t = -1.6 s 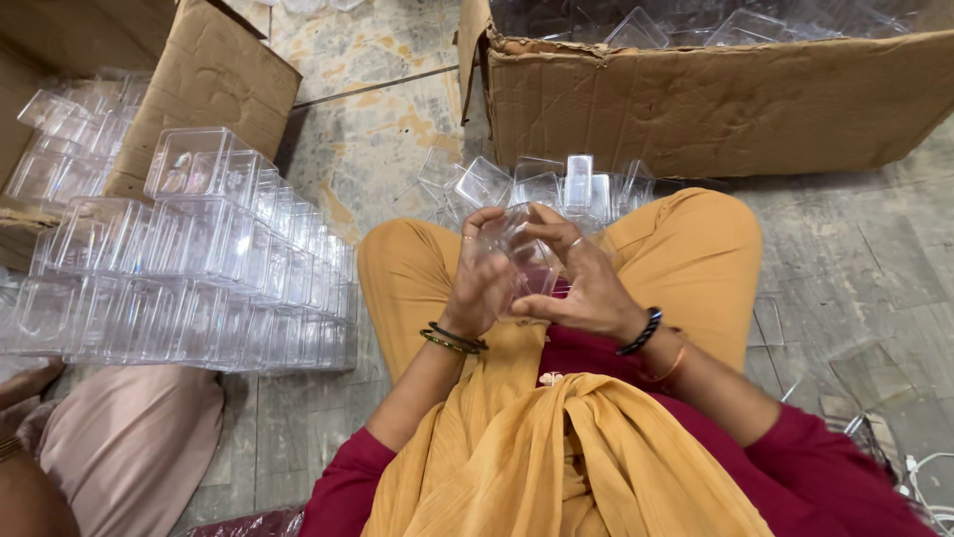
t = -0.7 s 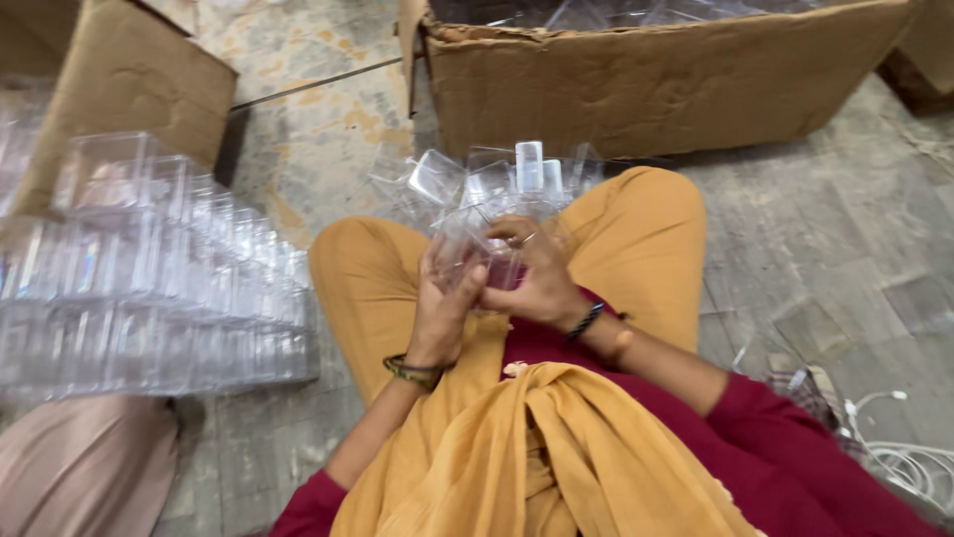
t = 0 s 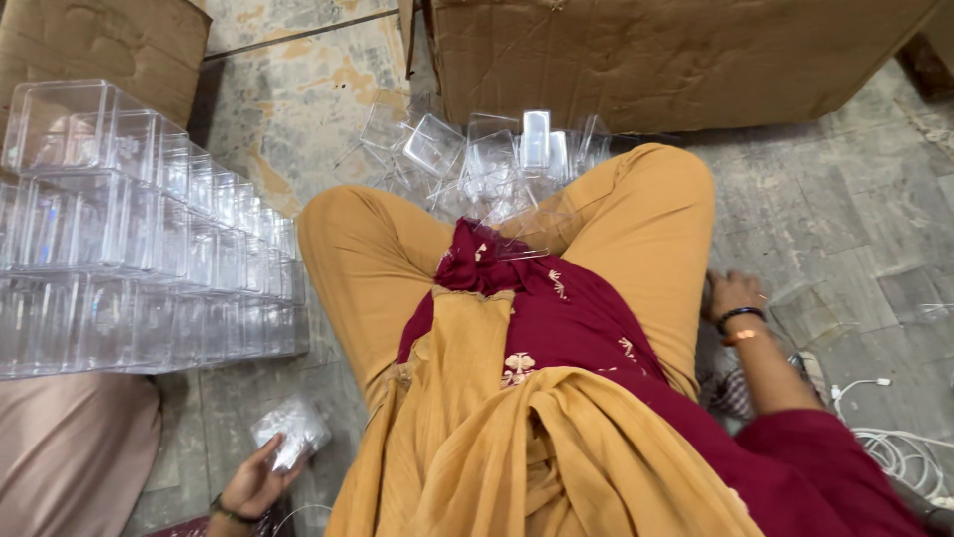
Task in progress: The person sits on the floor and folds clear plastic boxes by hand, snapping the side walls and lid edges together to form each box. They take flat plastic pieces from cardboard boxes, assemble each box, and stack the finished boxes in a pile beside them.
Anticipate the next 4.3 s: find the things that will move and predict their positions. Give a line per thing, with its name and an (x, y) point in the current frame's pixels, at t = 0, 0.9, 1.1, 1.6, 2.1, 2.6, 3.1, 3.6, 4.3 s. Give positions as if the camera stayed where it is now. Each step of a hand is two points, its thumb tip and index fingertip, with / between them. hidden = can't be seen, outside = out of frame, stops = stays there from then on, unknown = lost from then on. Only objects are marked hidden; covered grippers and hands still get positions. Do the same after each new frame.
clear plastic box: (291, 430) (254, 404) stops
clear plastic box: hidden (565, 196) (490, 261) (382, 259) (452, 243) (463, 241) (469, 248) (454, 255) (437, 245)
clear plastic lid: (529, 233) (529, 233) (526, 231) (516, 227) (487, 222) (486, 233) (490, 236) (474, 236) (463, 241)
left hand: (277, 428)/(294, 423) (367, 316)/(362, 299) (461, 267)/(447, 173) (323, 244)/(378, 215) (397, 210)/(440, 168) (439, 251)/(441, 169) (465, 281)/(453, 190) (427, 203)/(457, 192) (412, 216)/(415, 185)
right hand: (701, 299)/(704, 267) (592, 188)/(607, 166) (544, 225)/(538, 210) (531, 243)/(534, 235) (478, 264)/(494, 215) (489, 269)/(503, 190) (496, 286)/(511, 206) (494, 285)/(474, 202) (494, 212)/(481, 207)

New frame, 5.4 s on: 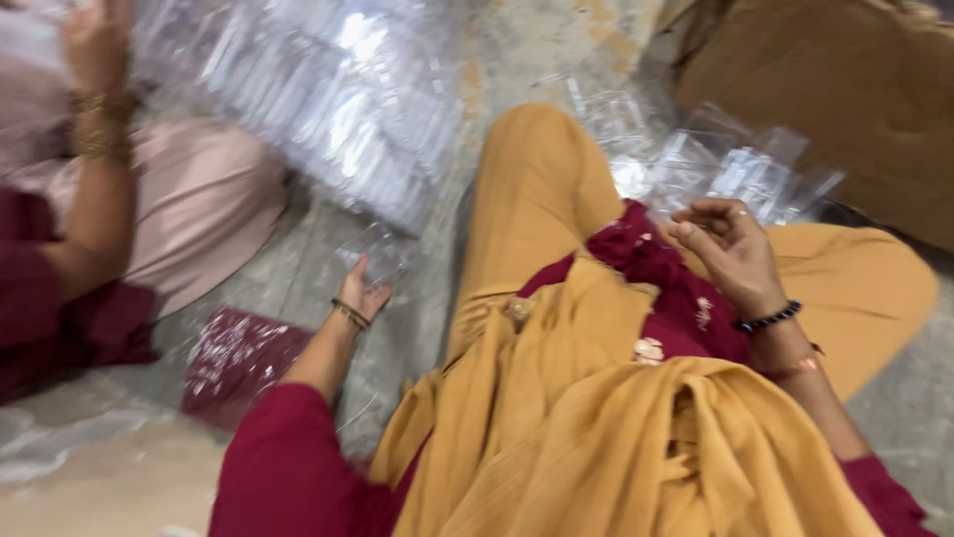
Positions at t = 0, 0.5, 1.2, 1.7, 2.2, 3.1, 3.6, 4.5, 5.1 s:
clear plastic box: hidden (688, 241) (602, 211) (574, 192) (628, 222) (664, 239) (664, 242) (672, 239) (671, 238)
clear plastic lid: hidden hidden hidden (629, 168) (658, 219) (685, 246) (682, 245) (698, 247) (697, 246)
left hand: (368, 246)/(381, 249) (416, 303)/(418, 326) (585, 172)/(599, 141) (548, 162)/(599, 143) (616, 187)/(643, 165) (665, 239)/(689, 157) (663, 187)/(688, 188) (677, 296)/(692, 163) (675, 297)/(693, 165)
right hand: (686, 229)/(695, 210) (694, 244)/(709, 220) (682, 179)/(689, 173) (631, 180)/(630, 177) (665, 230)/(682, 194) (663, 272)/(719, 196) (666, 297)/(706, 212) (671, 304)/(725, 238) (671, 305)/(716, 250)

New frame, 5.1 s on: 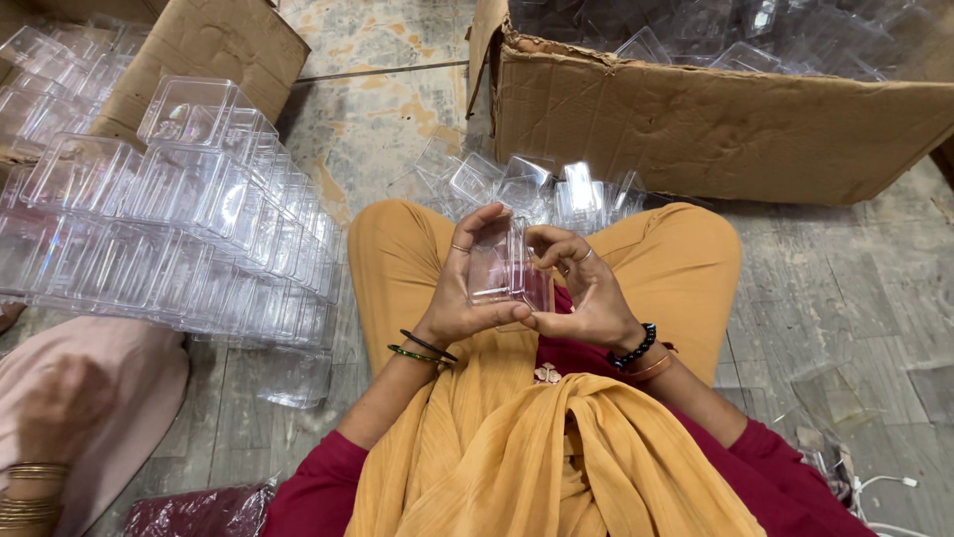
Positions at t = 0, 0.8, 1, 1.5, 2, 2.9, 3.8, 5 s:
clear plastic box: (505, 268) (484, 247) (481, 245) (476, 249) (481, 251) (465, 247) (412, 318) (278, 390)
clear plastic lid: (526, 267) (504, 255) (502, 257) (503, 251) (511, 255) (488, 259) hidden hidden
left hand: (524, 313)/(497, 208) (494, 248)/(472, 185) (494, 259)/(472, 190) (510, 294)/(482, 206) (515, 306)/(490, 206) (473, 238)/(452, 199) (404, 323)/(422, 317) (513, 297)/(495, 299)
right hand: (532, 321)/(542, 265) (517, 283)/(522, 230) (515, 291)/(516, 237) (515, 311)/(514, 244) (518, 309)/(522, 237) (505, 283)/(499, 232) (488, 315)/(471, 272) (563, 322)/(598, 313)

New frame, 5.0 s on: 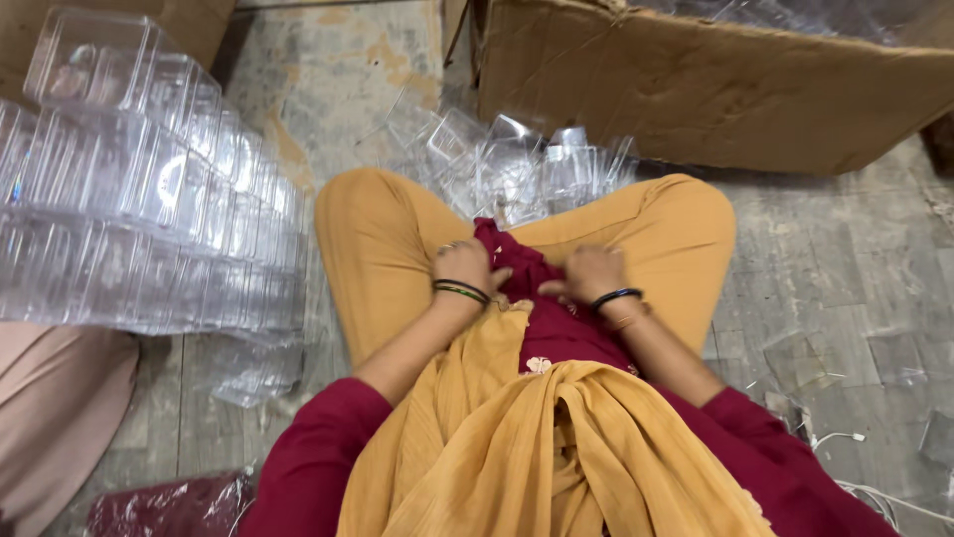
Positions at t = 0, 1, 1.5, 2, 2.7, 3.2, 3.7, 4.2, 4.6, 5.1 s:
clear plastic box: hidden hidden (538, 150) (521, 252) (509, 249) (482, 219) (490, 181) (498, 232) (511, 243) (508, 239)
clear plastic lid: hidden hidden (627, 168) (645, 246) (708, 200) (523, 238) (512, 178) (514, 220) (529, 236) (518, 237)
left hand: (495, 267)/(477, 269) (504, 262)/(502, 246) (587, 180)/(543, 131) (496, 225)/(525, 219) (501, 242)/(515, 184) (462, 219)/(457, 155) (489, 190)/(477, 109) (482, 193)/(498, 159) (524, 276)/(493, 159) (503, 228)/(478, 146)
right hand: (547, 293)/(581, 283) (654, 185)/(669, 180) (615, 161)/(638, 147) (640, 285)/(642, 258) (663, 209)/(723, 182) (508, 287)/(534, 213) (496, 214)/(516, 135) (519, 282)/(516, 191) (534, 282)/(538, 204) (517, 268)/(519, 191)

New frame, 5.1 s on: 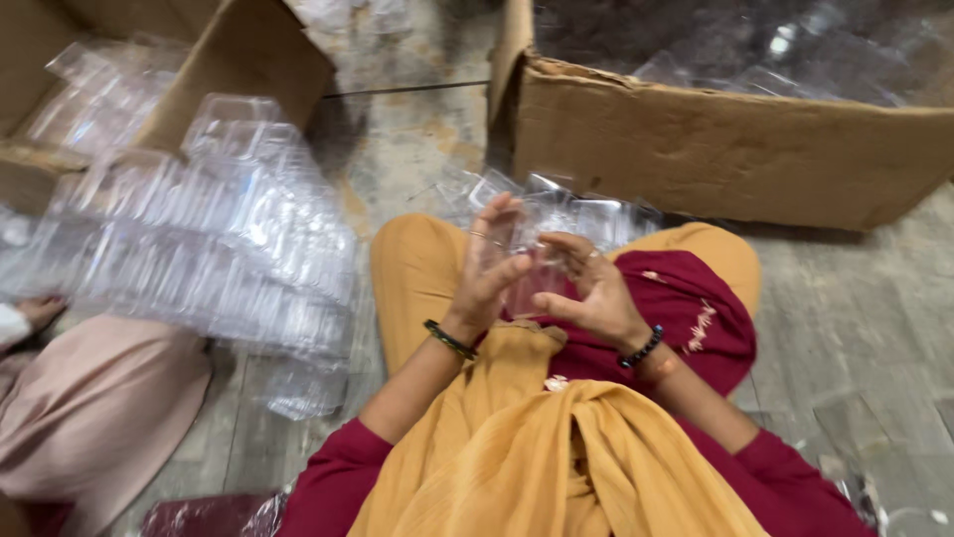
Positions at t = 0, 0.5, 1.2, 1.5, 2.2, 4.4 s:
clear plastic box: (529, 268) (306, 397) (293, 377) stops
narrow cardboard box of plastic pieces: hidden (427, 111) (348, 16) (365, 10) outside outside
left hand: (527, 261)/(509, 195) (288, 410)/(308, 396) (398, 337)/(394, 338) (423, 169)/(372, 197) (362, 119)/(345, 135) (816, 124)/(806, 122)
right hand: (539, 299)/(543, 232) (517, 287)/(516, 247) (446, 40)/outside (477, 18)/outside outside outside

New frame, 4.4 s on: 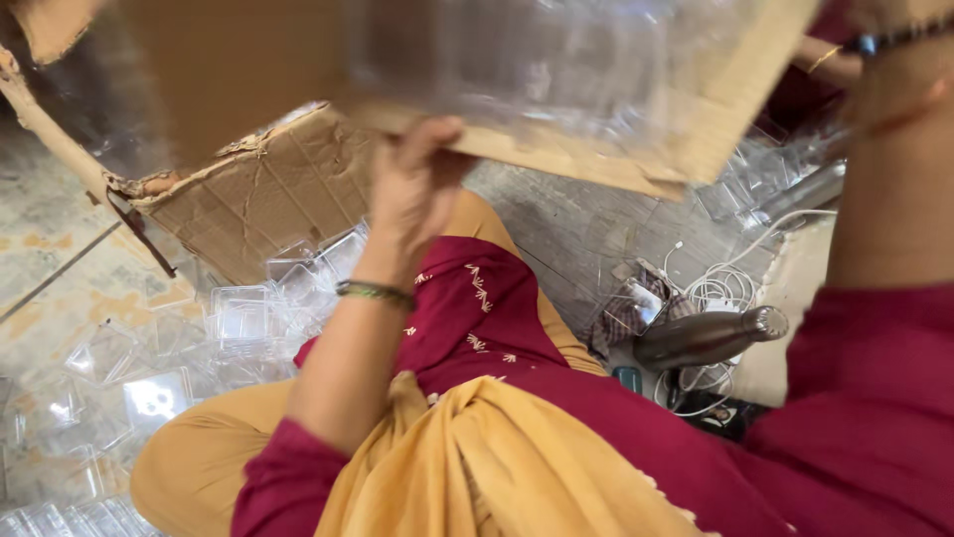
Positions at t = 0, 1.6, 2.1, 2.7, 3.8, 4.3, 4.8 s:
narrow cardboard box of plastic pieces: (507, 75) hidden hidden hidden hidden hidden (462, 173)
loose clear plastic pieces: hidden (43, 426) outside (5, 399) (127, 442) (144, 437) (172, 405)
left hand: (446, 125)/(439, 126) (257, 273)/(232, 270) (5, 402)/outside (56, 398)/(41, 415) (319, 513)/(340, 536) (304, 498)/(338, 507) (265, 510)/(288, 490)

